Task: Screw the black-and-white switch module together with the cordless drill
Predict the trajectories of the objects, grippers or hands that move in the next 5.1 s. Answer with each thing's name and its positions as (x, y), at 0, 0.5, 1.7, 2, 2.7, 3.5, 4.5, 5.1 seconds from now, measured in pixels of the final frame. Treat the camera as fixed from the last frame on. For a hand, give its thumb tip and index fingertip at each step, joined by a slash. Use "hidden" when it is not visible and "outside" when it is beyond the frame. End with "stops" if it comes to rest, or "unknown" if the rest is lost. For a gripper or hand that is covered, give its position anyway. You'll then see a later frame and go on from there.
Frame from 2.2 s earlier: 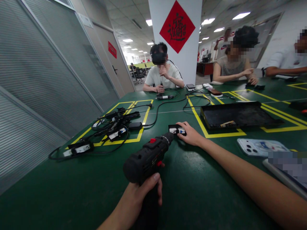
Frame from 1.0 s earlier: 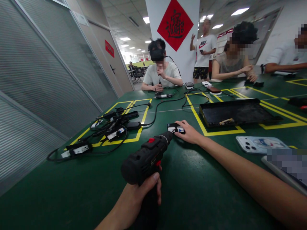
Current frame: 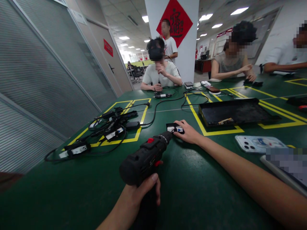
left hand: (157, 173)/(159, 193) (159, 172)/(162, 171) (157, 172)/(159, 193) (157, 172)/(158, 192) (156, 171)/(162, 168) (155, 171)/(161, 168) (156, 171)/(161, 168) (157, 172)/(159, 192)

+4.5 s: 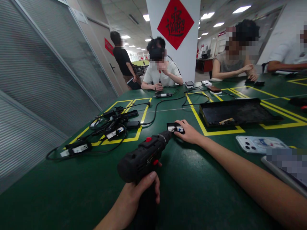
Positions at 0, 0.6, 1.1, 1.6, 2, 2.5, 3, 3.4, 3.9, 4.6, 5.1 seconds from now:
left hand: (156, 170)/(161, 168) (157, 172)/(159, 191) (157, 171)/(158, 192) (156, 171)/(158, 192) (157, 171)/(158, 191) (156, 171)/(160, 187) (157, 171)/(160, 185) (156, 171)/(162, 173) (157, 171)/(161, 170) (156, 171)/(161, 166) (156, 170)/(162, 175)

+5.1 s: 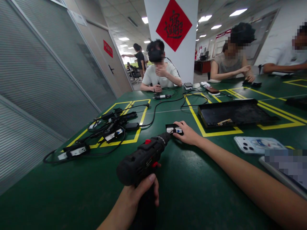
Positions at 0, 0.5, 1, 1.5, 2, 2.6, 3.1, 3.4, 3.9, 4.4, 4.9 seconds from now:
left hand: (155, 172)/(160, 177) (155, 173)/(161, 169) (154, 172)/(158, 166) (154, 172)/(159, 166) (154, 172)/(158, 165) (154, 173)/(160, 169) (156, 173)/(161, 171) (155, 173)/(157, 194) (155, 173)/(157, 194) (154, 172)/(159, 169) (154, 173)/(159, 172)

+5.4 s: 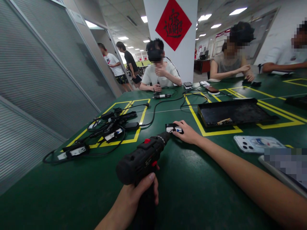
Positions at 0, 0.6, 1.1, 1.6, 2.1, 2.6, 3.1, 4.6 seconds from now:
black and red cordless drill: (141, 162) (141, 163) (141, 163) (141, 163) (143, 164) (143, 163) (142, 163) (143, 171)
left hand: (154, 172)/(160, 170) (154, 172)/(159, 180) (154, 172)/(156, 193) (155, 172)/(159, 169) (157, 173)/(161, 174) (156, 172)/(159, 170) (154, 173)/(157, 192) (156, 182)/(156, 173)

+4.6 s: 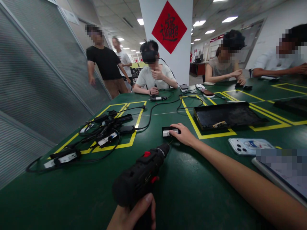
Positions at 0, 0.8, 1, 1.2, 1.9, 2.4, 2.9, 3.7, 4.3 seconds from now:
left hand: (152, 190)/(153, 179) (152, 185)/(158, 195) (151, 186)/(154, 175) (152, 187)/(150, 173) (152, 185)/(155, 177) (151, 183)/(153, 175) (154, 185)/(156, 208) (158, 187)/(157, 178) (157, 187)/(156, 177)

